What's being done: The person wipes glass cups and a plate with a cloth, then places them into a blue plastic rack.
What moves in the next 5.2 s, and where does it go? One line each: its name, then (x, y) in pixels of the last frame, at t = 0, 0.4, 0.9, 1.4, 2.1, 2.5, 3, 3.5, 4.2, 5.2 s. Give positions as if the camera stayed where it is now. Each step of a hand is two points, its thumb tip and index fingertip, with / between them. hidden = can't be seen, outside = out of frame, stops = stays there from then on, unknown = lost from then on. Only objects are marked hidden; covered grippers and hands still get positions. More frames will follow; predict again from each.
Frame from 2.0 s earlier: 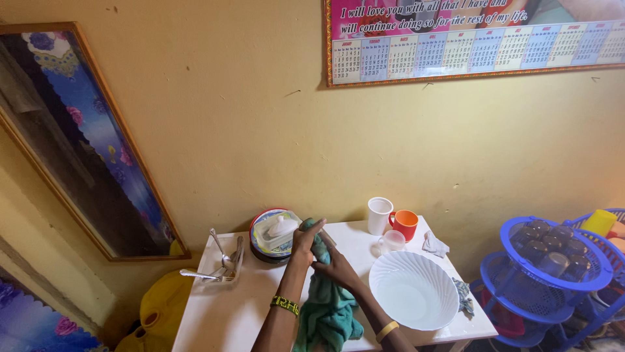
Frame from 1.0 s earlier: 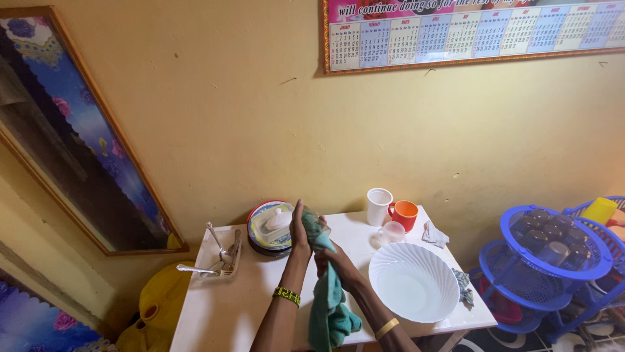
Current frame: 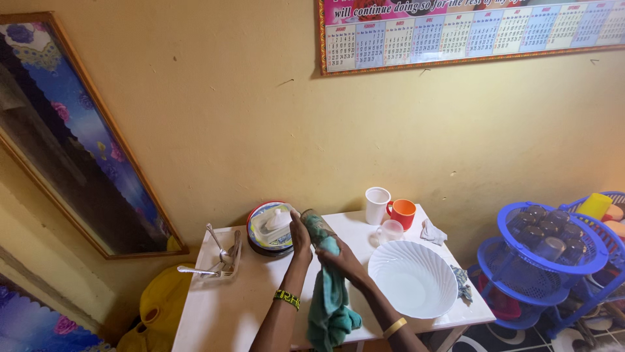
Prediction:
clear drinking glass: (315, 225) (315, 225) (296, 213) (310, 218) (323, 231) (322, 235) (308, 228) (301, 223) (307, 224) (293, 218)
teal towel: (331, 298) (329, 301) (336, 281) (331, 285) (337, 289) (342, 289) (341, 288) (332, 300) (336, 287) (340, 292)
left hand: (291, 209)/(307, 215) (294, 201)/(312, 215) (276, 193)/(284, 201) (323, 210)/(322, 209) (331, 238)/(329, 218) (333, 235)/(313, 217) (290, 214)/(311, 213) (289, 216)/(293, 215) (317, 239)/(310, 215) (307, 228)/(293, 207)
right hand: (320, 253)/(320, 234) (318, 267)/(316, 235) (351, 245)/(342, 244) (332, 217)/(331, 214) (327, 218)/(330, 217) (347, 216)/(350, 222) (348, 208)/(351, 209) (304, 245)/(309, 223) (318, 220)/(322, 217) (322, 231)/(329, 228)

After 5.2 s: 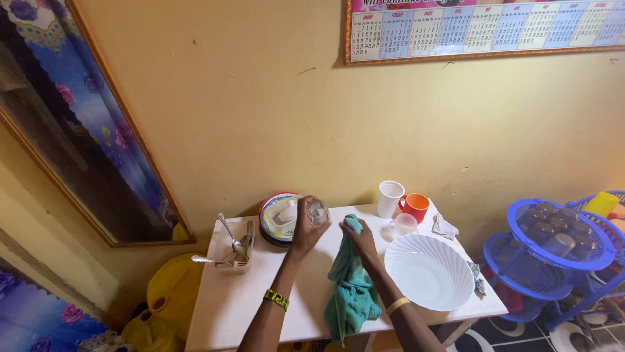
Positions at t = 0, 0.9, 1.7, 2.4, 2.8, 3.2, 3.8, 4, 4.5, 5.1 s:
clear drinking glass: (315, 212) (402, 233) (417, 271) (418, 264) (418, 252) (429, 257) (427, 249) (420, 251) (416, 256) (416, 250)
teal towel: (352, 286) (330, 279) stops
left hand: (329, 222)/(316, 201) (389, 221)/(385, 221) (415, 294)/(403, 260) (413, 276)/(405, 255) (423, 273)/(405, 245) (424, 271)/(427, 245) (439, 248)/(409, 234) (431, 249)/(404, 236) (427, 256)/(401, 238) (426, 255)/(408, 232)
right hand: (342, 225)/(347, 223) (415, 243)/(414, 226) (426, 268)/(426, 256) (427, 259)/(424, 250) (444, 246)/(441, 240) (439, 244)/(431, 245) (431, 259)/(427, 264) (426, 266)/(427, 274) (441, 227)/(432, 237) (424, 260)/(424, 268)

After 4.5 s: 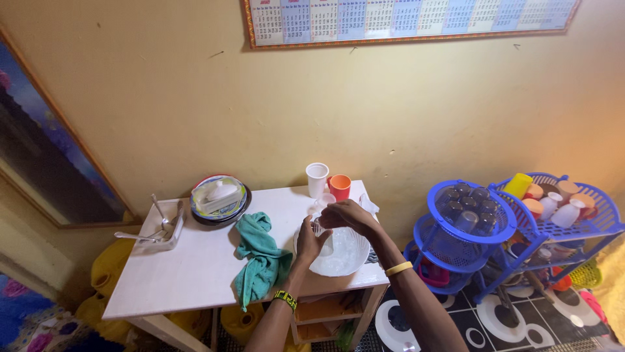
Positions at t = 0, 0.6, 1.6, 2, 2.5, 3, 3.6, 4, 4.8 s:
clear drinking glass: (321, 233) (316, 227) (327, 235) (318, 230) (321, 234) (317, 234) (323, 237) (322, 236) (328, 247)
left hand: (331, 233)/(311, 217) (324, 231)/(310, 210) (330, 232)/(313, 215) (325, 229)/(314, 218) (316, 237)/(310, 217) (307, 239)/(315, 221) (319, 247)/(313, 226) (324, 240)/(311, 219) (315, 249)/(318, 239)
right hand: (330, 205)/(324, 214) (334, 238)/(334, 245) (332, 218)/(332, 218) (325, 236)/(323, 222) (330, 233)/(331, 236) (336, 241)/(340, 245) (319, 204)/(317, 219) (326, 239)/(322, 219) (328, 257)/(343, 237)

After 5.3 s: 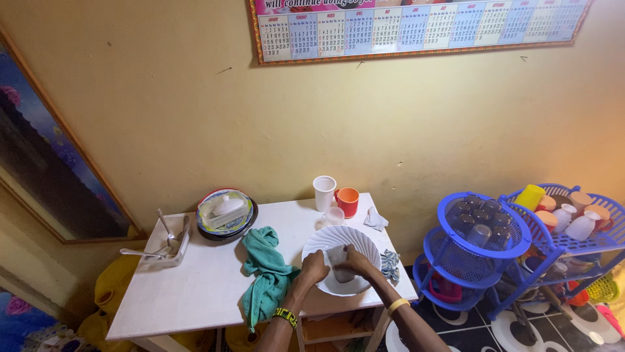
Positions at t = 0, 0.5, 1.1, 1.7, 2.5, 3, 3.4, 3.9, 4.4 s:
clear drinking glass: (338, 260) (335, 251) (328, 245) (319, 240) (326, 243) (325, 249) (336, 254) (333, 257) (336, 261)
left hand: (329, 267)/(321, 258) (331, 270)/(323, 244) (330, 255)/(318, 230) (323, 245)/(311, 224) (332, 246)/(319, 225) (330, 251)/(317, 231) (338, 251)/(324, 240) (328, 246)/(320, 238) (327, 259)/(323, 254)
right hand: (330, 268)/(345, 246) (343, 237)/(336, 241) (338, 243)/(333, 245) (333, 241)/(331, 248) (345, 248)/(350, 250) (332, 226)/(328, 236) (334, 241)/(334, 227) (332, 264)/(336, 235) (343, 252)/(344, 249)

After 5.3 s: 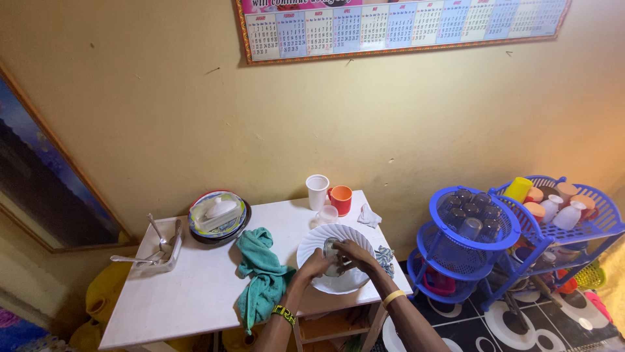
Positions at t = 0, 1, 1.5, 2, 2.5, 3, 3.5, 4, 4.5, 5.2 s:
clear drinking glass: (333, 254) (322, 247) (329, 257) (330, 262) (330, 258) (336, 260) (344, 256) (348, 261) stops
left hand: (335, 258)/(325, 259) (323, 253)/(315, 234) (336, 266)/(323, 244) (319, 258)/(319, 247) (314, 258)/(312, 244) (323, 251)/(314, 241) (338, 269)/(331, 246) (335, 258)/(333, 243) (339, 268)/(333, 246) (342, 281)/(337, 251)
right hand: (335, 244)/(336, 252) (330, 252)/(330, 261) (328, 229)/(327, 238) (338, 252)/(339, 242) (335, 266)/(343, 256) (344, 265)/(341, 246) (359, 256)/(349, 242) (362, 260)/(353, 237) (364, 259)/(348, 239) (359, 260)/(347, 244)

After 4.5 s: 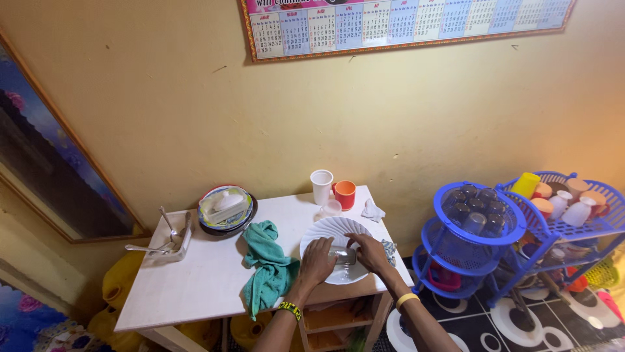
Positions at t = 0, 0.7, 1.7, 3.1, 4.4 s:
clear drinking glass: (343, 257) (345, 254) (332, 250) (335, 225) (322, 228)
left hand: (337, 259)/(332, 238) (341, 271)/(337, 243) (315, 225)/(323, 232) (329, 215)/(339, 214) (308, 231)/(313, 234)
right hand: (361, 250)/(346, 231) (358, 251)/(346, 236) (328, 263)/(340, 253) (346, 220)/(333, 207) (387, 236)/(389, 236)

